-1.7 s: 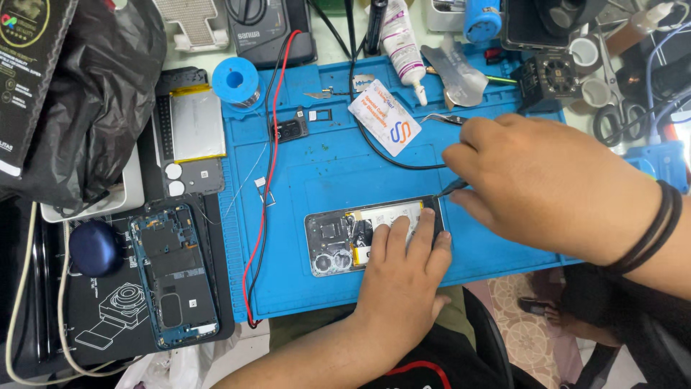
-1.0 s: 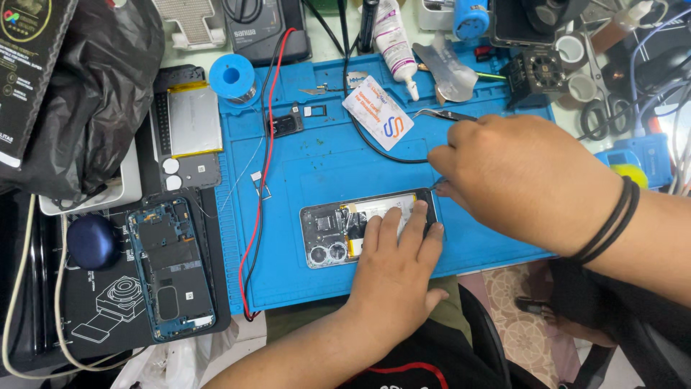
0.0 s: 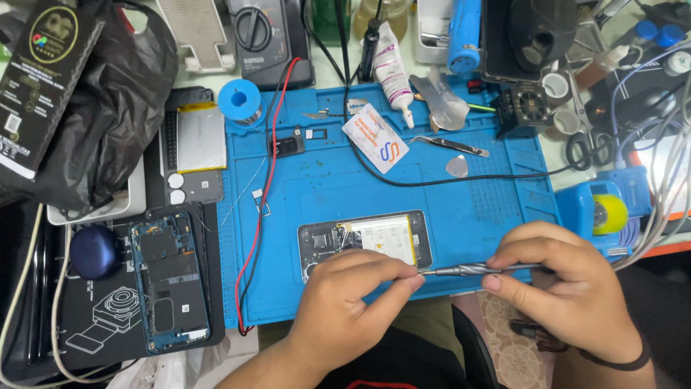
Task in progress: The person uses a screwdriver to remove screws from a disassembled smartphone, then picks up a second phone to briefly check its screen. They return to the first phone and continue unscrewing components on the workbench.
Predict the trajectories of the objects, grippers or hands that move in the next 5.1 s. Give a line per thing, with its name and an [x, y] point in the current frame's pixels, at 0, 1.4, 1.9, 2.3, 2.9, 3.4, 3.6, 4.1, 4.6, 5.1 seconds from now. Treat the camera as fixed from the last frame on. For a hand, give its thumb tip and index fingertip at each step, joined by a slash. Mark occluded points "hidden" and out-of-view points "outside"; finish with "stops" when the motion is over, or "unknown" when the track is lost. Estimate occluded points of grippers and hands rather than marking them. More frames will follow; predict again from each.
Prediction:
silver precision screwdriver: [478, 269] [481, 223] [446, 212] [432, 213] [430, 213] [425, 216] [425, 213] hidden hidden hidden
left hand: [413, 285]/[410, 278] [431, 293]/[415, 236] [440, 303]/[421, 234] [441, 303]/[426, 236] [441, 310]/[424, 229] [434, 313]/[423, 229] [432, 311]/[423, 228] [427, 312]/[421, 230] stops
right hand: [490, 286]/[497, 265] [494, 236]/[503, 220] [450, 225]/[453, 205] [442, 222]/[442, 205] [443, 221]/[437, 196] [437, 220]/[444, 197] [437, 218]/[446, 197] [431, 221]/[447, 202] [431, 220]/[443, 201] [431, 221]/[445, 206]

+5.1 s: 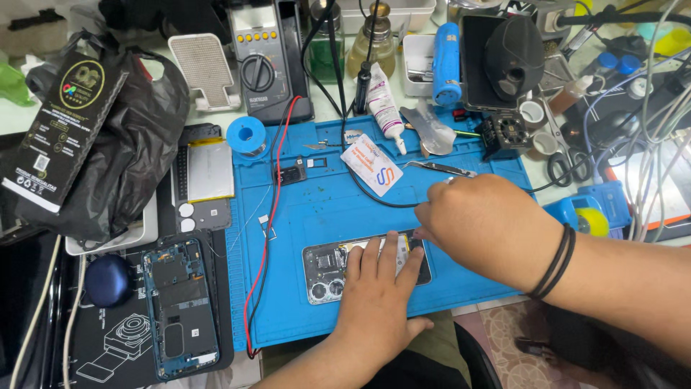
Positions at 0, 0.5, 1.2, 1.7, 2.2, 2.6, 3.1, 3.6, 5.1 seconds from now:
silver precision screwdriver: hidden [442, 238] [438, 279] [432, 280] [476, 251] [451, 239] [438, 243] [432, 248] [426, 247]
left hand: [428, 328]/[417, 247] [384, 271]/[377, 258] [380, 303]/[374, 293] [374, 300]/[377, 288] [427, 324]/[411, 264] [439, 334]/[425, 262] [437, 334]/[427, 261] [437, 335]/[429, 263] [427, 340]/[414, 272]
right hand: [428, 240]/[439, 225] [453, 252]/[452, 229] [452, 289]/[452, 273] [447, 284]/[443, 275] [494, 261]/[498, 242] [453, 252]/[461, 231] [446, 251]/[453, 233] [447, 253]/[459, 239] [439, 252]/[452, 236]

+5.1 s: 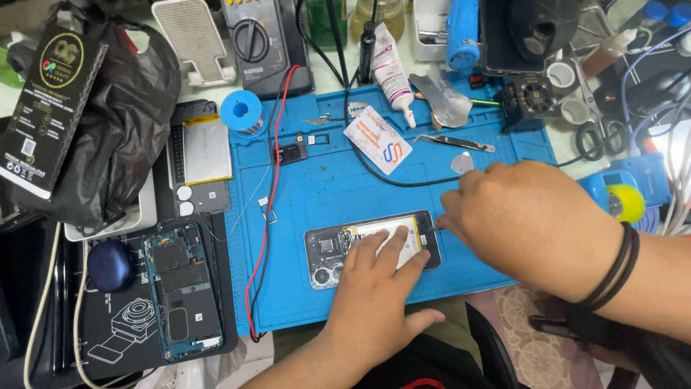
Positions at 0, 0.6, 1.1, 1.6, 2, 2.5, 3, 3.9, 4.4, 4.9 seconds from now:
silver precision screwdriver: [437, 227] [479, 246] [490, 288] [481, 290] [460, 294] [502, 248] [459, 240] [445, 241] [451, 240] [447, 222]
left hand: [438, 323]/[425, 253] [412, 276]/[402, 255] [416, 307]/[410, 295] [403, 304]/[406, 292] [404, 305]/[404, 293] [448, 323]/[426, 258] [456, 325]/[435, 256] [451, 329]/[437, 258] [452, 329]/[438, 258] [458, 334]/[449, 270]
right hand: [451, 233]/[466, 215] [500, 263]/[501, 236] [513, 307]/[514, 279] [494, 302]/[500, 281] [485, 296]/[481, 288] [522, 264]/[530, 242] [469, 245]/[490, 233] [469, 248]/[455, 214] [464, 256]/[478, 234] [461, 230]/[463, 210]

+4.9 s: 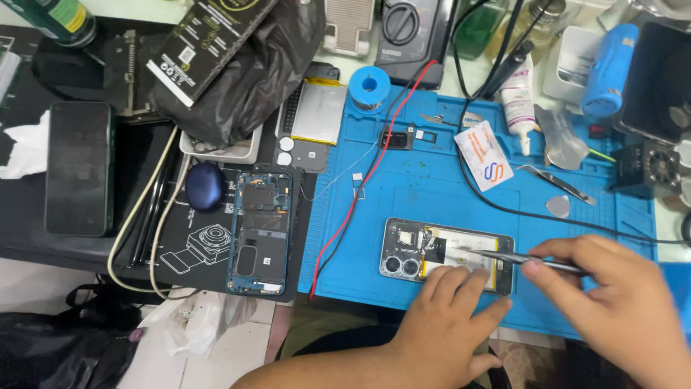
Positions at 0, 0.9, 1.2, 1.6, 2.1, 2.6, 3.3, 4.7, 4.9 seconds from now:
silver precision screwdriver: [518, 258] [495, 202] [468, 211] [489, 215] [455, 195] [456, 202] [497, 251] [497, 312] [521, 325]
left hand: [494, 368]/[509, 305] [272, 281]/[258, 263] [252, 272]/[238, 257] [265, 284]/[250, 265] [354, 335]/[345, 305] [369, 285]/[359, 268] [437, 264]/[432, 239] [443, 315]/[444, 303] [456, 327]/[454, 279]
right hand: [532, 270]/[539, 252] [510, 213]/[510, 200] [482, 223]/[486, 213] [503, 223]/[506, 216] [465, 199]/[475, 205] [467, 205]/[473, 201] [512, 267]/[517, 247] [525, 314]/[524, 310] [556, 341]/[570, 316]

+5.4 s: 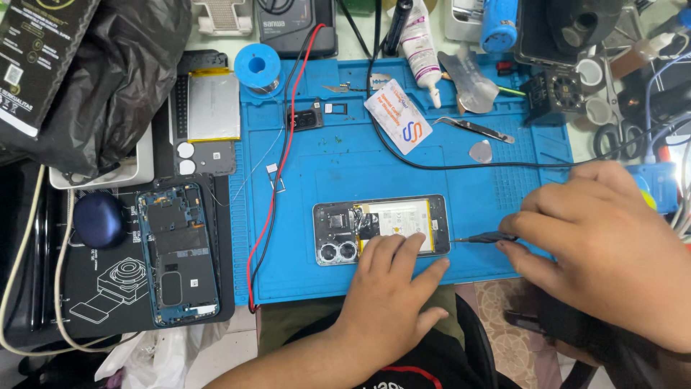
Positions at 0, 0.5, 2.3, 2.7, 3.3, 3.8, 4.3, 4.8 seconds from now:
silver precision screwdriver: [490, 238] [470, 249] [484, 246] [481, 198] [426, 191] [442, 253] [452, 287] [489, 249]
right hand: [512, 254]/[517, 235] [490, 266]/[494, 248] [504, 255]/[518, 243] [484, 214]/[491, 196] [436, 205]/[440, 184] [459, 270]/[462, 245] [474, 284]/[470, 277] [509, 264]/[512, 245]

